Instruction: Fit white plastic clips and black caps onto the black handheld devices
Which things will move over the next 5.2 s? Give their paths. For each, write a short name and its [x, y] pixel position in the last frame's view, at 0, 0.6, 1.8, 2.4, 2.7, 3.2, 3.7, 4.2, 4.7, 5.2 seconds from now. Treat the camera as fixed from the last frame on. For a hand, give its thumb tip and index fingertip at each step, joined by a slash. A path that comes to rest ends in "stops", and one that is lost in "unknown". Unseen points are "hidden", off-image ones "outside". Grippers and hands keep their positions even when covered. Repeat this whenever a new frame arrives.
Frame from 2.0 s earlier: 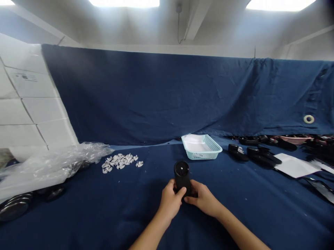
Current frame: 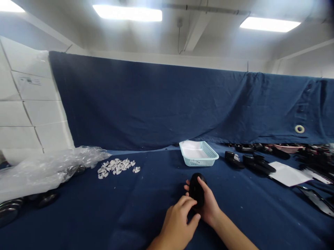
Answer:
left hand: [197, 216]/[201, 203] [197, 215]/[200, 205] [194, 218]/[194, 197] [192, 219]/[190, 193] stops
right hand: [198, 177]/[189, 182] [197, 178]/[188, 183] [193, 181]/[184, 186] [192, 182]/[182, 186] [193, 180]/[181, 186] stops

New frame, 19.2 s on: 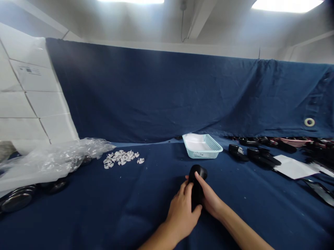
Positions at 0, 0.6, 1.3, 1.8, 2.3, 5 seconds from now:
bunch of black round caps: hidden hidden hidden hidden [202, 132] [196, 140]
right hand: [196, 172]/[186, 177] [196, 173]/[187, 177] [197, 171]/[186, 178] [196, 171]/[186, 178] [196, 173]/[186, 179] [192, 140]/[194, 138]

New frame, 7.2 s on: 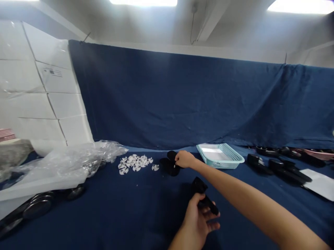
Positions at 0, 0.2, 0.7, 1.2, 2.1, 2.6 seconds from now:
black handheld device: [204, 196] [200, 194] [200, 188] [211, 203] [208, 199] [212, 204]
left hand: [202, 195]/[213, 203] [198, 193]/[209, 201] [196, 188]/[206, 191] [202, 186]/[219, 200] [205, 186]/[212, 193] [204, 187]/[222, 201]
right hand: [176, 162]/[177, 161] [172, 163]/[173, 161] [213, 165]/[209, 162] [221, 192]/[215, 178] [223, 194]/[217, 189] [226, 202]/[218, 188]

